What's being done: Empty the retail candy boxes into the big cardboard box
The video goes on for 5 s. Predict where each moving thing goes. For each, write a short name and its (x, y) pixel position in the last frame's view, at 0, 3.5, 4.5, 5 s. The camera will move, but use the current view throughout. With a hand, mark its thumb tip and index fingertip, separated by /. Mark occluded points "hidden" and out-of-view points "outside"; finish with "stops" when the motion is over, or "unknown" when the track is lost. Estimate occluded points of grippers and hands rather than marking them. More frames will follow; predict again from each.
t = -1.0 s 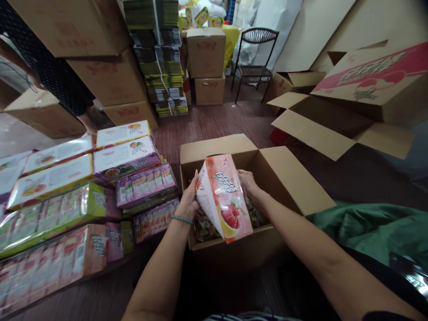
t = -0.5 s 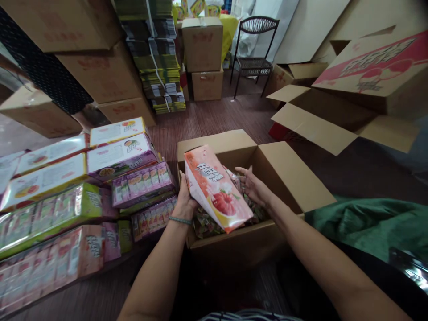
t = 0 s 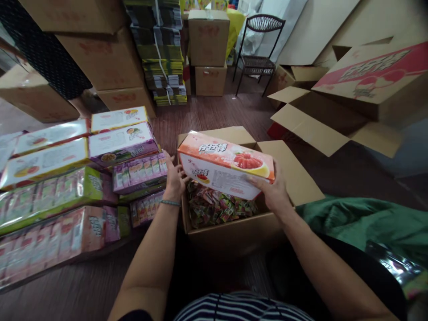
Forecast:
pink-yellow grapefruit candy box: (147, 210) (147, 210) (161, 212) (146, 212)
left hand: (169, 155)/(186, 154) (112, 195)/(115, 194) (105, 193)/(106, 194) (97, 195)/(98, 196)
right hand: (242, 178)/(255, 159) (238, 165)/(241, 158) (173, 222)/(162, 201) (161, 217)/(152, 204)

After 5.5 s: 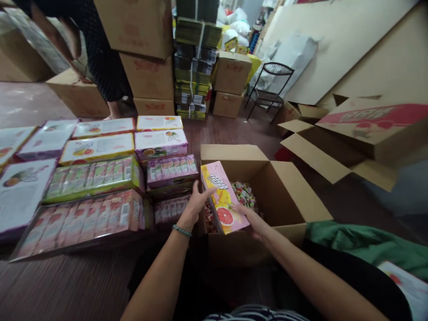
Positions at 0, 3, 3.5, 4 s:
pink-yellow grapefruit candy box: (223, 198) (288, 172) outside outside
left hand: (217, 188)/(203, 180) (256, 168)/(245, 156) unknown
right hand: (229, 209)/(222, 206) (265, 193)/(273, 175) outside (427, 266)/outside

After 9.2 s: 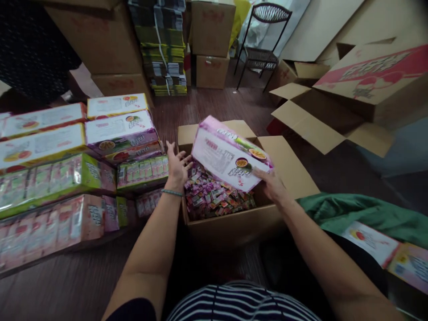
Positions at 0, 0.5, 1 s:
left hand: (179, 145)/(188, 146) (189, 144)/(203, 145) (182, 144)/(197, 151)
right hand: (246, 172)/(253, 156) (248, 174)/(248, 164) unknown

